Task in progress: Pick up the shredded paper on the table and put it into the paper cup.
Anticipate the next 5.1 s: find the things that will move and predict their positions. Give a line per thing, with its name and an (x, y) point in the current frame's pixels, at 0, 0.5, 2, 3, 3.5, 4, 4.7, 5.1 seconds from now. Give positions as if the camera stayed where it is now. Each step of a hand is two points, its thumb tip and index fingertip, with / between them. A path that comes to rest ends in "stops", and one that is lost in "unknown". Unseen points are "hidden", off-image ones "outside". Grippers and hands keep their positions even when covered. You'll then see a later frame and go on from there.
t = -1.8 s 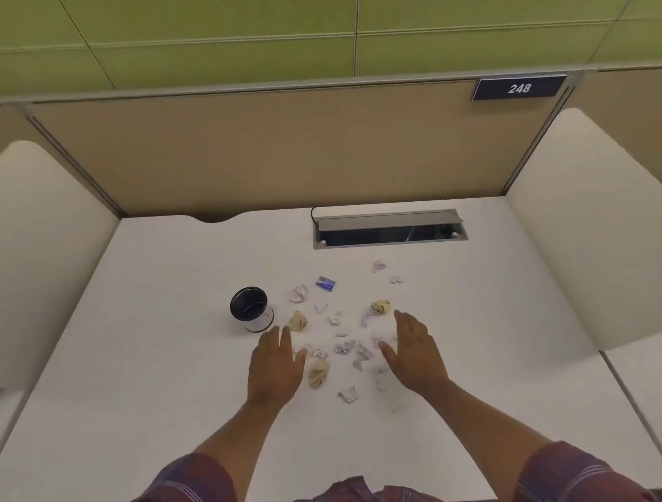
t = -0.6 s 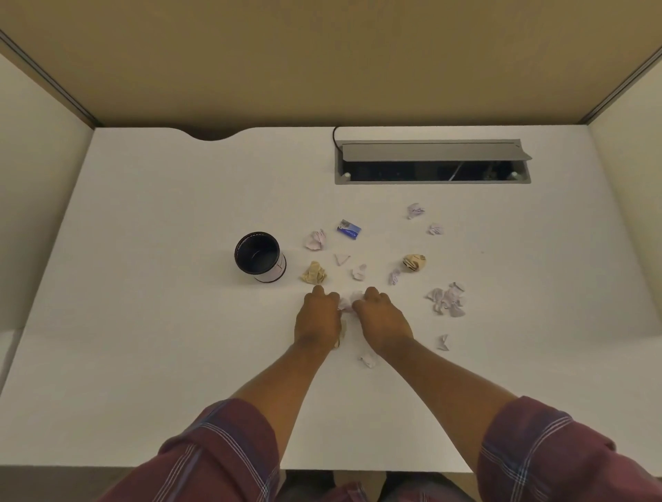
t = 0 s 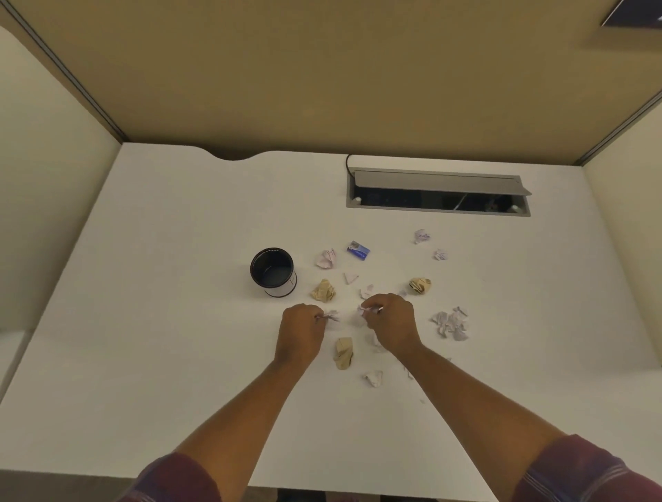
white paper scraps: (328, 316) (258, 267) (276, 270) (276, 270) (276, 270) (276, 270) hidden hidden
white paper scraps: (370, 309) (282, 264) (281, 274) (281, 274) (281, 274) (281, 274) hidden hidden
bunch of shredded white paper: (451, 324) (451, 324) (451, 323) (448, 328) (444, 332) (405, 317) (273, 265) (262, 270)
white paper scraps: (366, 292) (366, 292) (366, 292) (391, 331) (390, 347) (350, 317) (242, 267) (240, 265)
left hand: (322, 316)/(321, 329) (252, 274)/(249, 290) (372, 328)/(361, 296) (401, 360)/(395, 338) (390, 349)/(390, 346) (355, 322)/(354, 317) (243, 270)/(244, 265) (242, 267)/(243, 262)
right hand: (367, 312)/(363, 308) (281, 266)/(280, 264) (445, 327)/(446, 311) (449, 340)/(442, 331) (446, 335)/(435, 329) (394, 312)/(400, 305) (275, 262)/(270, 257) (279, 266)/(273, 267)

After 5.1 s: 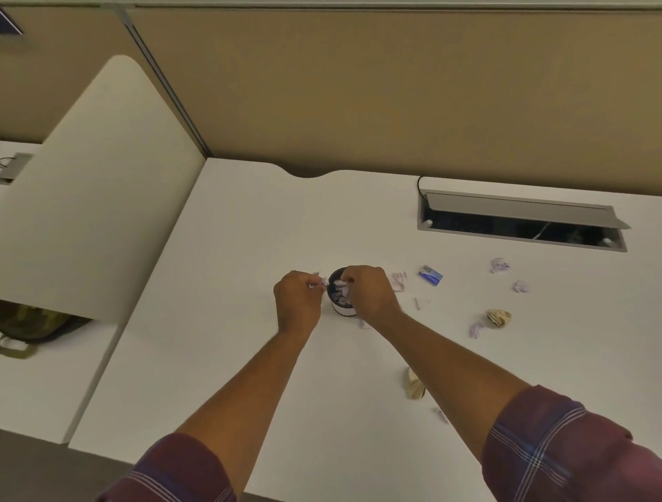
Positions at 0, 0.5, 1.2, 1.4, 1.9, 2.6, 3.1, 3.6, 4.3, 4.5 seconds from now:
bunch of shredded white paper: (342, 290) (356, 295) (356, 295) (356, 295) (356, 295) (356, 295) (356, 295) hidden hidden hidden
white paper scraps: (318, 283) (355, 285) (344, 285) (344, 285) (344, 285) (344, 285) (344, 285) hidden hidden hidden
white paper scrap: (441, 415) (441, 415) (441, 415) (441, 415) (448, 412) (439, 399) (387, 364) (328, 361) (351, 345) (363, 328)
small white paper scrap: (476, 397) (476, 397) (476, 397) (476, 397) (476, 397) (470, 396) (434, 348) (353, 287) (350, 292) hidden
left hand: (323, 286)/(324, 280) (348, 286)/(350, 283) (428, 364)/(420, 342) (461, 408)/(443, 373) (458, 426)/(440, 400) (427, 406)/(438, 406) (390, 367)/(393, 360) (329, 355)/(330, 349) (352, 339)/(351, 333) (360, 338)/(365, 318)
right hand: (357, 286)/(350, 287) (433, 308)/(421, 302) (503, 368)/(499, 358) (528, 393)/(529, 380) (502, 412)/(521, 401) (490, 405)/(475, 399) (444, 359)/(437, 357) (363, 288)/(354, 291) (412, 313)/(409, 305) (425, 318)/(426, 294)

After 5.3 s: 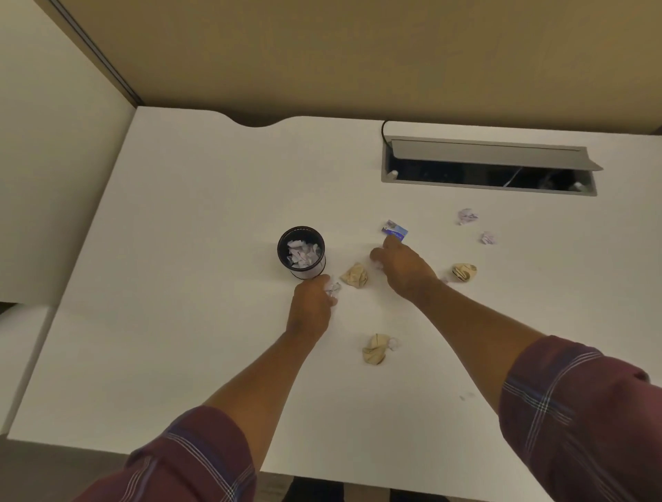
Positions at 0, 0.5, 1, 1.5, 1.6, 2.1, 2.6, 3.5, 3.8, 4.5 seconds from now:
pinkish white paper wad: (378, 263) (387, 280) (383, 269) (337, 242) (337, 244) (306, 242) (294, 252) stops
white paper scrap: (332, 291) (337, 295) (316, 289) (301, 238) (300, 238) (293, 256) hidden hidden hidden hidden
twisted white paper scrap: (332, 287) (341, 290) (319, 285) (305, 239) (304, 241) (294, 258) hidden hidden hidden hidden
left hand: (323, 299)/(333, 291) (328, 298)/(335, 302) (314, 288)/(320, 286) (293, 237)/(297, 232) (297, 240)/(297, 233) (268, 263)/(261, 246) (288, 302)/(260, 275) (410, 306)/(381, 267) (454, 283)/(427, 242) (439, 288)/(440, 285)
right hand: (389, 266)/(378, 260) (399, 284)/(387, 277) (380, 277)/(376, 267) (331, 249)/(326, 240) (330, 251)/(324, 241) (312, 247)/(302, 242) (303, 258)/(292, 242) (468, 281)/(475, 262) (500, 265)/(509, 242) (486, 254)/(467, 215)

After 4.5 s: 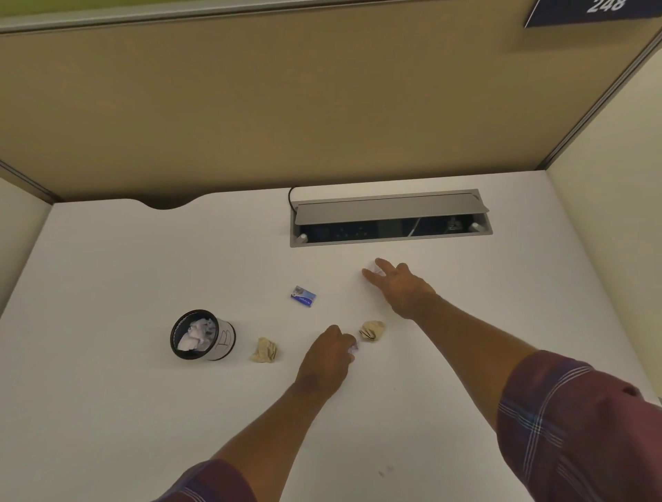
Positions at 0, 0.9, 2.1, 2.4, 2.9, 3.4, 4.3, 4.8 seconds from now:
crumpled brown paper: (288, 432) (288, 432) (288, 432) (288, 432) (288, 432) (288, 427) (297, 418) (289, 415)
narrow white paper scrap: (353, 349) (330, 348) (184, 337) (184, 337) (182, 342) hidden hidden hidden
pair of white paper scraps: (376, 270) (398, 314) (191, 332) (194, 334) (191, 340) hidden hidden hidden
tiny paper shred: (386, 471) (386, 471) (386, 471) (386, 471) (386, 471) (386, 470) (385, 468) (375, 461)
left hand: (350, 351)/(352, 347) (327, 348)/(332, 350) (177, 337)/(180, 336) (178, 342)/(180, 334) (244, 389)/(241, 375) (294, 456)/(292, 410) (293, 435)/(293, 432) (287, 437)/(290, 450)
right hand: (394, 308)/(371, 272) (403, 316)/(396, 318) (204, 329)/(205, 326) (209, 326)/(213, 316) (301, 348)/(300, 337) (374, 424)/(376, 413) (395, 472)/(394, 484) (379, 466)/(379, 474)

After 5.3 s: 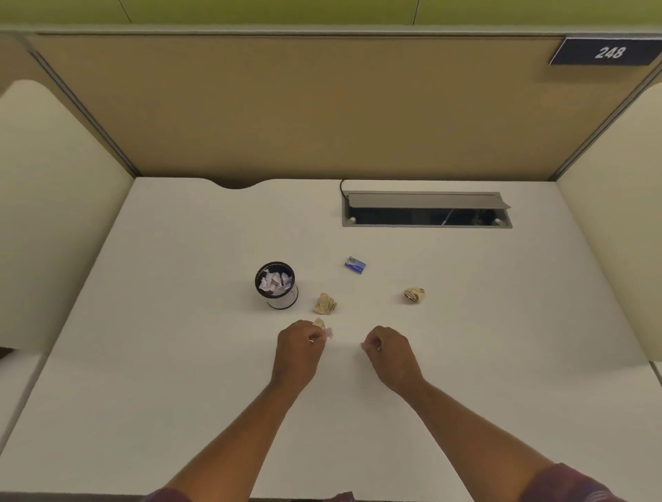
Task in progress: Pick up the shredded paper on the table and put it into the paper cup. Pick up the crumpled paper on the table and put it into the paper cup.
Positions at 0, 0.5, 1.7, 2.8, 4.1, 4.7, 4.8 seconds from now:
crumpled brown paper: (325, 303) (325, 303) (325, 303) (331, 304) (302, 315) (264, 272) (269, 275)
crumpled brown printed paper: (414, 295) (414, 295) (414, 295) (410, 296) (346, 304) (284, 279) (285, 283)
crumpled brown paper: (319, 328) (253, 271) (277, 279) (272, 283) (272, 283) hidden hidden
tiny paper shred: (364, 345) (289, 273) hidden hidden hidden hidden hidden
left hand: (323, 337)/(325, 344) (258, 280)/(261, 281) (269, 283)/(276, 286) (338, 306)/(337, 286) (295, 312)/(295, 303) (257, 273)/(255, 266) (260, 275)/(260, 267)
right hand: (366, 344)/(368, 350) (293, 271)/(293, 275) (313, 273)/(307, 274) (408, 296)/(408, 290) (337, 294)/(341, 305) (279, 277)/(282, 278) (282, 280)/(283, 281)

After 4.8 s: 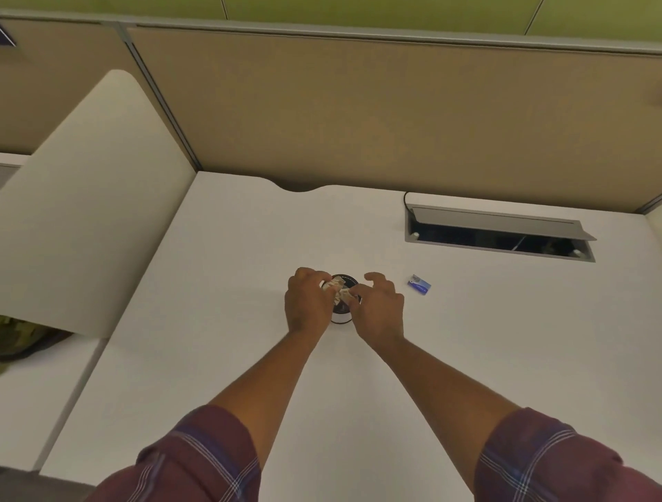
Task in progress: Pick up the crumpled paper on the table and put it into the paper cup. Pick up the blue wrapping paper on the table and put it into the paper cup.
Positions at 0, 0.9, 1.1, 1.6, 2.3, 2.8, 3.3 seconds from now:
blue wrapper: (419, 284) (419, 284) (419, 284) (419, 284) (408, 290) (353, 277) (343, 288)
left hand: (330, 288)/(330, 279) (331, 291)/(335, 280) (319, 294)/(320, 274) (305, 326)/(293, 303) (305, 335)/(296, 310) stops
right hand: (351, 295)/(351, 296) (341, 296)/(345, 290) (353, 301)/(368, 285) (415, 297)/(421, 283) (413, 299)/(412, 287) (356, 286)/(356, 273) (347, 291)/(349, 286)

